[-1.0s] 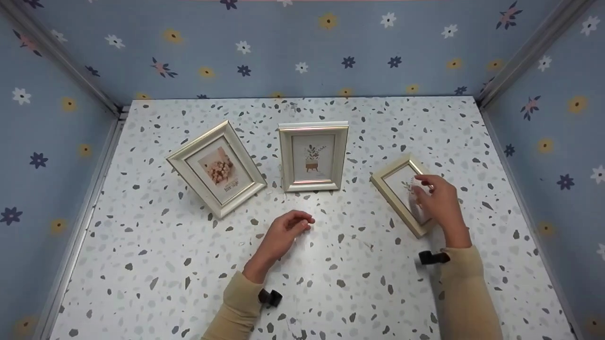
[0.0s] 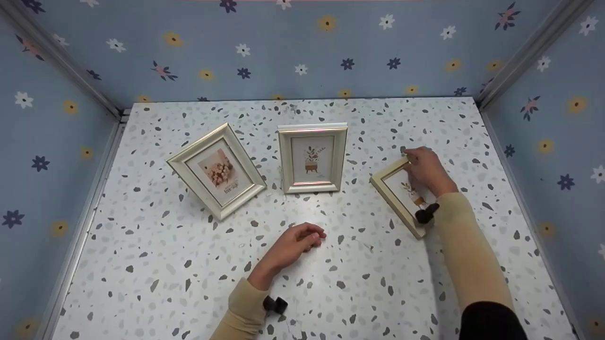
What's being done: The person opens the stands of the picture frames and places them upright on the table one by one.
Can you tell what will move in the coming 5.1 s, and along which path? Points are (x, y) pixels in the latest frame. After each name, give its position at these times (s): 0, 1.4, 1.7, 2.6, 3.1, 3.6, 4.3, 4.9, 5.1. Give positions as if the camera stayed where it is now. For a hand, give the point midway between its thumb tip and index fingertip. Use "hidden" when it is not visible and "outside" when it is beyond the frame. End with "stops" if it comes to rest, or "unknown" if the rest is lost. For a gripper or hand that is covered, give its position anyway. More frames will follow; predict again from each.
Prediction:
light wooden picture frame with plant print: (410, 195) (418, 200) (422, 202) (417, 196) (409, 207) (390, 214) (381, 217) (382, 223) (384, 226)
left hand: (314, 230) (293, 220) (284, 216) (259, 207) (269, 205) (287, 208) (331, 241) (335, 251) (337, 253)
right hand: (396, 153) (412, 155) (423, 154) (448, 159) (443, 173) (419, 173) (410, 173) (411, 179) (411, 180)

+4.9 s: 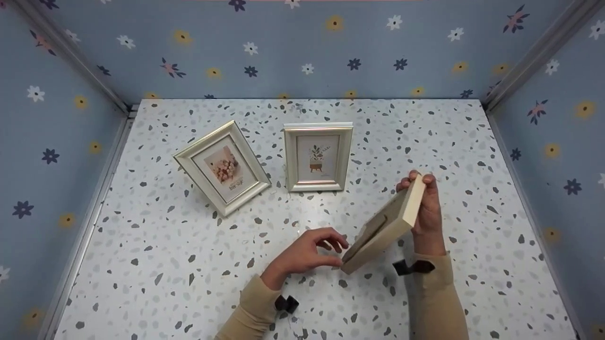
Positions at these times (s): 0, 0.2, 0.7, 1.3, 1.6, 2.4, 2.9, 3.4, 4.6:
light wooden picture frame with plant print: (386, 223) (388, 225) (387, 228) (394, 240) (392, 237) (401, 225) (416, 197) (424, 173) (421, 175)
left hand: (338, 249) (339, 251) (342, 257) (330, 245) (327, 244) (307, 229) (299, 220) (285, 210) (278, 206)
right hand: (415, 179) (416, 180) (415, 182) (413, 189) (414, 189) (429, 185) (452, 166) (467, 151) (460, 155)

